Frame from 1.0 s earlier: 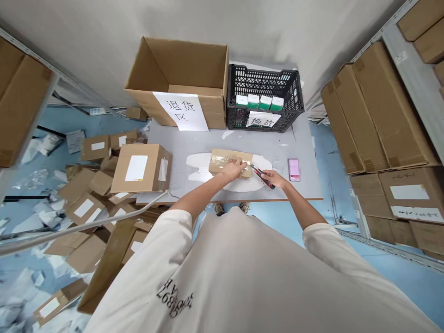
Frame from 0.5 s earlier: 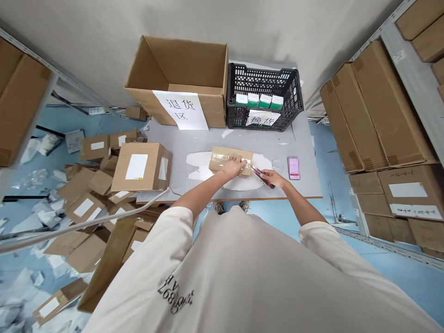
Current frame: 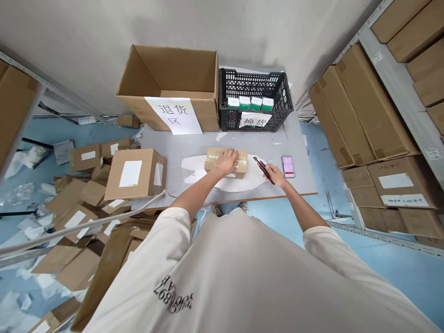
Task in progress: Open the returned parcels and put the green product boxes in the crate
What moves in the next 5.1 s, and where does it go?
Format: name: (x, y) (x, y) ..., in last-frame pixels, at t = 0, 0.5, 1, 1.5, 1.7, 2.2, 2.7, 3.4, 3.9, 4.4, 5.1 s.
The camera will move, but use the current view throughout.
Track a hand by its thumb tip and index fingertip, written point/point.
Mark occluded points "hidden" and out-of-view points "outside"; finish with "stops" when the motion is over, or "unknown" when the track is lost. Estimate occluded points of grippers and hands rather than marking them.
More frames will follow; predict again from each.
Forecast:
red and black utility knife: (264, 170) (257, 171) (255, 169) (257, 168) (256, 169) (275, 161) (272, 164) (266, 167) stops
left hand: (234, 162)/(238, 154) (233, 163)/(237, 152) (234, 163)/(237, 152) (235, 163)/(237, 152) (235, 162)/(237, 152) (235, 163)/(236, 153) (218, 168)/(219, 159) (211, 171)/(210, 161) (213, 174)/(215, 164) (217, 174)/(214, 178) (209, 180)/(210, 161)
right hand: (263, 165)/(262, 170) (258, 174)/(256, 168) (255, 171)/(254, 166) (256, 171)/(255, 166) (254, 170)/(253, 167) (275, 165)/(276, 162) (269, 169)/(272, 168) (247, 161)/(248, 153) (242, 156)/(241, 150) (240, 159)/(240, 152) (237, 157)/(240, 154)

